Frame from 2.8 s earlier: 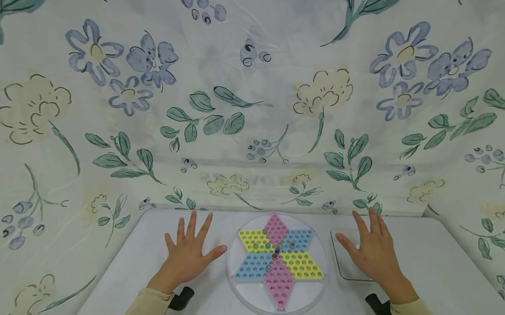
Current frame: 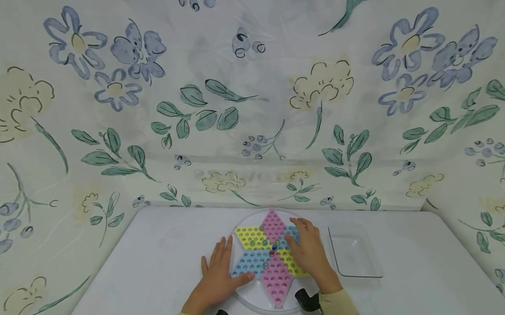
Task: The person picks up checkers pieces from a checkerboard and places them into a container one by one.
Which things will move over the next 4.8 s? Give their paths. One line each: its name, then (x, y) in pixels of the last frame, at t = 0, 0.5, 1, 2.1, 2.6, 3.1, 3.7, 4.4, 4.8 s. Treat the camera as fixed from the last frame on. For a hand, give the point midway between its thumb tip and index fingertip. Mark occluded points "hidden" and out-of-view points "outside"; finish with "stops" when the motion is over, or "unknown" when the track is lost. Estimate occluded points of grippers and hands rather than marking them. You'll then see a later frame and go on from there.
clear marble with orange-brown swirl: (289, 242) (289, 242) (289, 242) (290, 242) (291, 240) (296, 236) (304, 231) (316, 227) (321, 227)
left hand: (230, 253) (225, 262) stops
right hand: (275, 226) (271, 233) (272, 238) (275, 241) (275, 237) (279, 234) (288, 230) (300, 226) (305, 226)

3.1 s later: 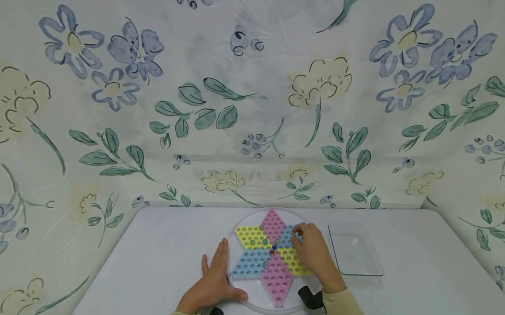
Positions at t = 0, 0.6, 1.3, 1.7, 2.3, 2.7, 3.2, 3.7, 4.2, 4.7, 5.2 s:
clear marble with orange-brown swirl: (296, 235) (304, 230) (316, 226) (321, 226) (328, 227) (332, 227) (334, 228) (334, 229) (343, 234) (356, 240) (356, 240)
right hand: (279, 233) (288, 229) (300, 225) (305, 225) (312, 225) (317, 226) (319, 228) (319, 229) (311, 224) (292, 227) (276, 233)

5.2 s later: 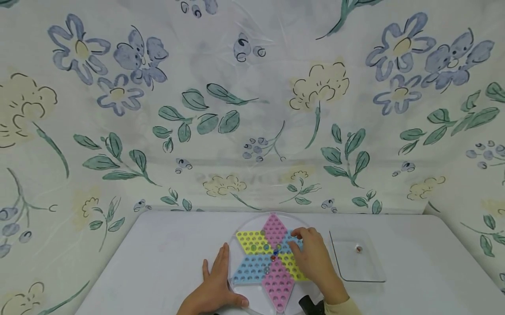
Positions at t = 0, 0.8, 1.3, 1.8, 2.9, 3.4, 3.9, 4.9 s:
clear marble with teal swirl: (267, 270) (267, 270) (267, 270) hidden (267, 269) (268, 268) (274, 261) (290, 248)
right hand: (277, 237) (263, 248) (256, 258) (251, 266) (253, 269) (254, 267) (259, 261) (275, 247)

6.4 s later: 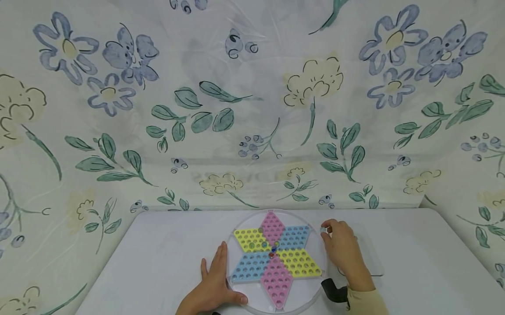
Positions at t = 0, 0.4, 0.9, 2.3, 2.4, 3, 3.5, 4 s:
clear marble with teal swirl: (324, 230) (330, 229) (334, 230) (357, 243) stops
right hand: (308, 230) (315, 228) (319, 229) (290, 235) (285, 236) (263, 244) (254, 251) (255, 253)

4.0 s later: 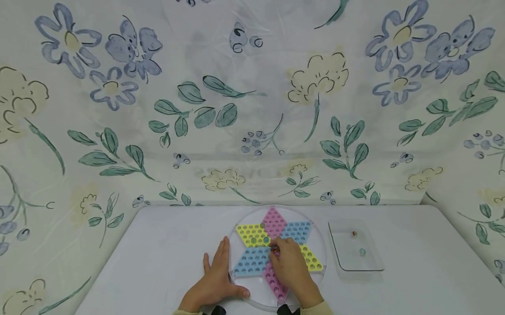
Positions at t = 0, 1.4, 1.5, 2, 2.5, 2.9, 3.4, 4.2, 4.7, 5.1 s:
red glass marble: (273, 249) (276, 246) (276, 245) (281, 243) (289, 239) (302, 234) (314, 231) (331, 229) (336, 229) (341, 233)
right hand: (256, 249) (261, 246) (262, 246) (266, 242) (274, 238) (285, 234) (298, 230) (315, 227) (320, 226) (321, 227)

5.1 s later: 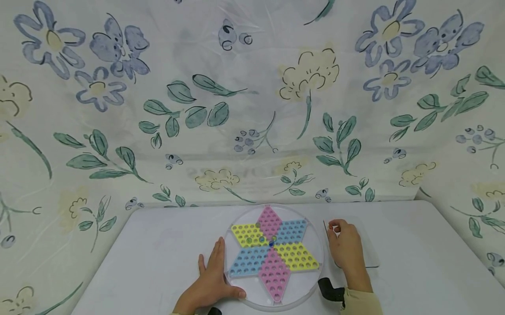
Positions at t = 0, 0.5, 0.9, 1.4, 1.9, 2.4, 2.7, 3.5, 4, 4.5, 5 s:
red glass marble: (335, 231) (345, 237) (354, 242) stops
right hand: (316, 225) (311, 224) (302, 225) (292, 227) (278, 227) (270, 228) (267, 231) (259, 237) stops

